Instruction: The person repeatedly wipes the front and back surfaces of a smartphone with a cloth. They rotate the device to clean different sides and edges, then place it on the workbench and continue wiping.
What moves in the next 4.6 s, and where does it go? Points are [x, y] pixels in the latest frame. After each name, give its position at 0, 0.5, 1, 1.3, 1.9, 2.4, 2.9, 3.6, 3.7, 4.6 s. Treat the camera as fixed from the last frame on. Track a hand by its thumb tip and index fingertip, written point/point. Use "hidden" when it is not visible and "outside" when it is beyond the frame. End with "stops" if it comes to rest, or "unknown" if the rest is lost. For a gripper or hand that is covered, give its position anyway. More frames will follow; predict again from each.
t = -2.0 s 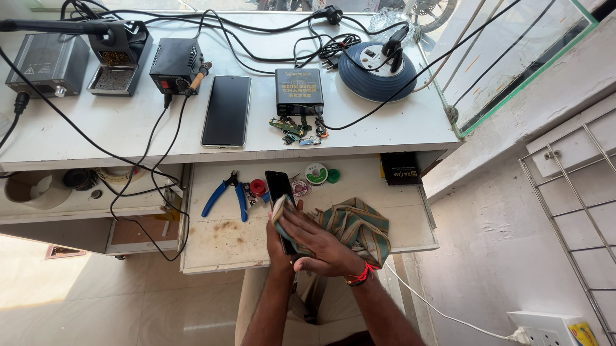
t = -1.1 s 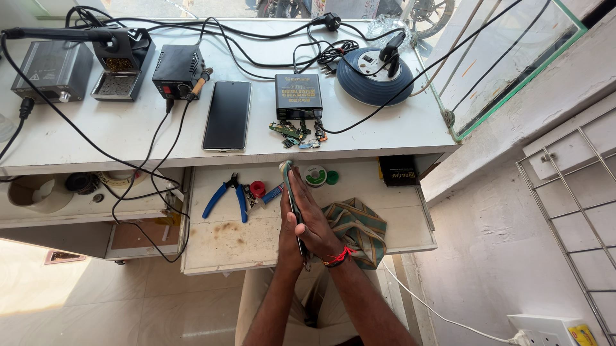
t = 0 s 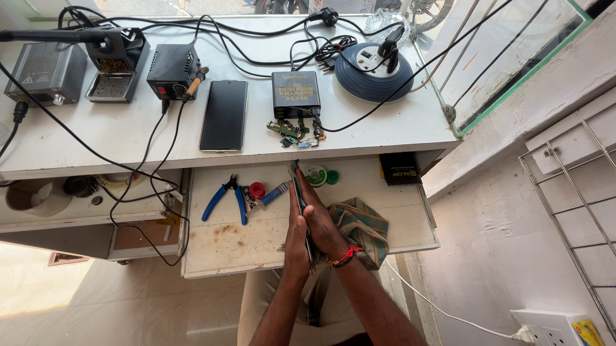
black smartphone: [302, 219] [295, 215] [293, 210] [303, 216] [302, 216] [284, 210] [291, 211] [292, 218] [281, 215] [279, 215]
left hand: [297, 217]/[291, 187] [287, 198]/[289, 180] [284, 201]/[280, 178] [293, 207]/[290, 185] [290, 205]/[288, 185] [273, 201]/[287, 186] [282, 202]/[273, 176] [283, 210]/[275, 188] [270, 206]/[271, 188] [260, 207]/[260, 182]
right hand: [311, 207]/[300, 170] [301, 225]/[293, 177] [305, 226]/[292, 179] [314, 213]/[298, 176] [310, 216]/[296, 175] [297, 231]/[281, 185] [302, 217]/[288, 181] [301, 219]/[285, 183] [298, 229]/[277, 191] [301, 231]/[277, 192]

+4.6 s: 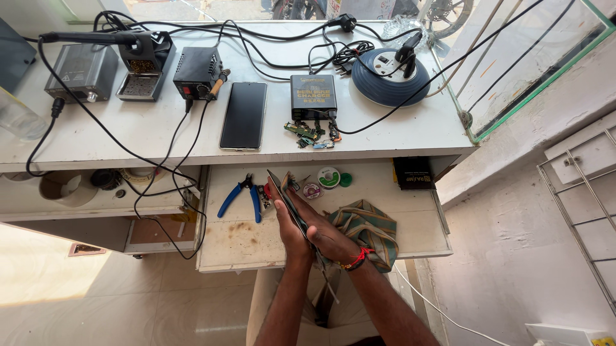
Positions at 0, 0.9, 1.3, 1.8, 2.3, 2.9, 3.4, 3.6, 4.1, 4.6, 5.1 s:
black smartphone: [292, 213] [291, 219] [304, 223] [293, 219] [301, 219] [301, 221] [311, 227] [311, 227] [299, 222] [296, 228] [309, 233]
left hand: [274, 204]/[275, 180] [273, 210]/[267, 185] [296, 222]/[284, 197] [279, 211]/[268, 187] [291, 213]/[276, 189] [295, 224]/[278, 196] [304, 226]/[291, 200] [306, 231]/[294, 204] [291, 221]/[279, 192] [285, 222]/[276, 196] [303, 229]/[293, 203]
right hand: [314, 229]/[291, 190] [315, 230]/[287, 195] [324, 220]/[294, 191] [320, 230]/[288, 197] [329, 232]/[296, 193] [323, 222]/[290, 195] [331, 222]/[297, 189] [326, 218]/[295, 186] [321, 237]/[294, 193] [316, 232]/[288, 194] [322, 224]/[293, 188]

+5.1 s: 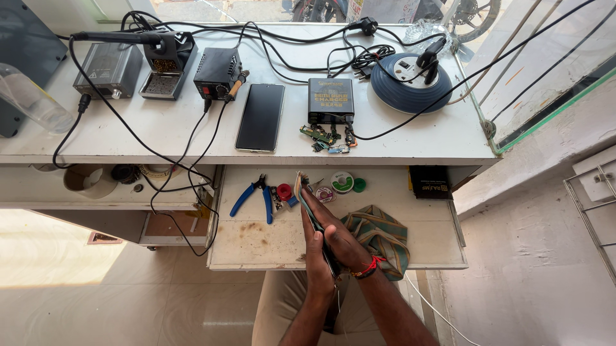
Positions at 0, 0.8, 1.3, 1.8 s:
black smartphone: [320, 236] [318, 235] [308, 224] [302, 223]
left hand: [314, 232]/[305, 205] [305, 227]/[308, 203] [292, 217]/[307, 201] [286, 219]/[296, 196]
right hand: [333, 229]/[306, 190] [331, 222]/[308, 186] [326, 243]/[301, 194] [322, 251]/[298, 196]

